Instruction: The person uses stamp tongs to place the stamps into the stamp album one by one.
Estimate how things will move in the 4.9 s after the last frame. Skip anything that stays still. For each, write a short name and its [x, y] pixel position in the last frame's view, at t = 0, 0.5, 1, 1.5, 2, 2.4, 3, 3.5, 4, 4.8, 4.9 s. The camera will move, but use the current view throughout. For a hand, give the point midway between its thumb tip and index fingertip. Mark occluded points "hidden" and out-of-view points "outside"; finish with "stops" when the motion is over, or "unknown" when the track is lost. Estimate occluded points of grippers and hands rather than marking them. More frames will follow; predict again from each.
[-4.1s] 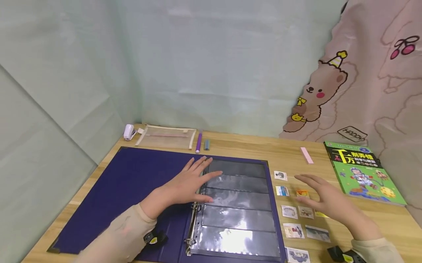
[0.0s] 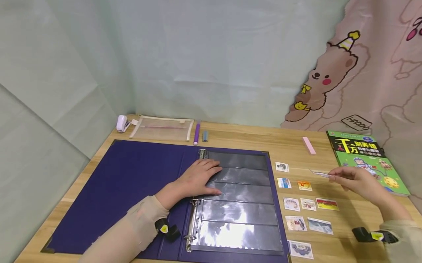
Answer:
metal stamp tongs: [327, 175] [322, 170] [311, 167] [308, 165] [306, 164] [306, 163] [303, 164] stops
right hand: [324, 177] [315, 171] [307, 167] [304, 165] [302, 165] [302, 163] [299, 165] [296, 166] stops

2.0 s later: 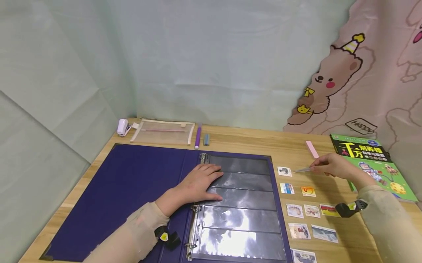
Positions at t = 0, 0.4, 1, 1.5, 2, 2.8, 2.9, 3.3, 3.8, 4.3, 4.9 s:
metal stamp tongs: [310, 169] [310, 168] [307, 169] [305, 170] [304, 170] [304, 169] [304, 169] [306, 169] [308, 166] [304, 164] [295, 162]
white stamp with dark picture: [284, 172] [284, 172] [284, 172] [284, 172] [284, 172] [283, 176] [283, 176] [284, 175] [286, 171] [280, 169] [271, 166]
right hand: [306, 169] [305, 168] [302, 170] [299, 170] [299, 171] [299, 171] [299, 171] [301, 171] [304, 167] [299, 165] [290, 162]

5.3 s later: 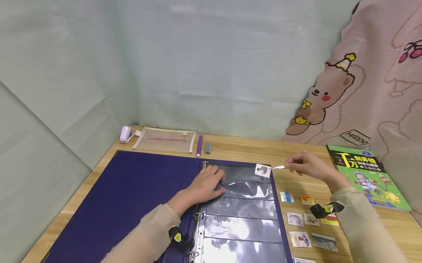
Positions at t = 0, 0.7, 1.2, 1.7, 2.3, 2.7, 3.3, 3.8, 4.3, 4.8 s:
metal stamp tongs: [285, 167] [261, 165] [248, 169] [243, 173] [243, 173] [244, 171] [240, 172] [241, 174] [249, 165] [264, 160]
white stamp with dark picture: [262, 171] [241, 169] [229, 174] [226, 180] [226, 183] [227, 180] [225, 185] stops
right hand: [280, 168] [257, 166] [243, 171] [238, 174] [237, 174] [239, 171] [236, 171] [237, 174] [243, 166] [260, 160]

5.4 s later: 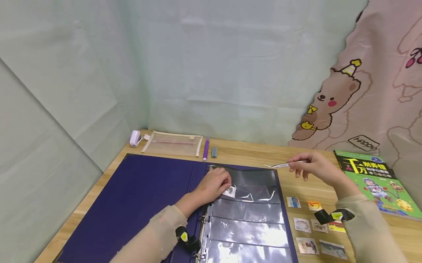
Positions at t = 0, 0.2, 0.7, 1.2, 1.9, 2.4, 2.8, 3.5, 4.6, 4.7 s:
metal stamp tongs: [287, 165] [296, 168] [309, 174] [320, 189] [324, 197] [321, 196] [318, 196] [315, 197] [318, 196] [319, 196]
right hand: [284, 165] [292, 168] [307, 175] [316, 189] [322, 196] [317, 195] [315, 196] [311, 197] [314, 196] [315, 195]

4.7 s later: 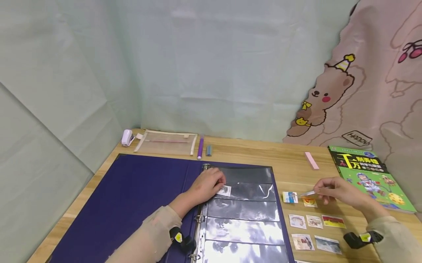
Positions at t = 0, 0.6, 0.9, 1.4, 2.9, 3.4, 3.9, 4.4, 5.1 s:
metal stamp tongs: [314, 192] [309, 183] [297, 177] [278, 171] [259, 176] [258, 180] [258, 181] [258, 179] [261, 176]
blue and white stamp: [290, 197] [284, 187] [272, 181] [255, 175] [238, 184] [239, 190] stops
right hand: [310, 192] [306, 182] [294, 177] [275, 172] [254, 176] [254, 179] [255, 181] [254, 178] [257, 176]

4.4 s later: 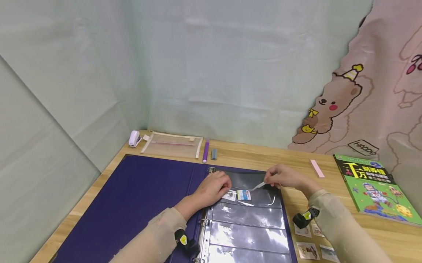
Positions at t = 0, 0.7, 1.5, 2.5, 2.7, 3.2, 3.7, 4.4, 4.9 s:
metal stamp tongs: [263, 184] [267, 181] [294, 177] [334, 200] [337, 202] [341, 208] stops
right hand: [260, 183] [262, 181] [290, 178] [331, 201] [334, 203] [338, 208] stops

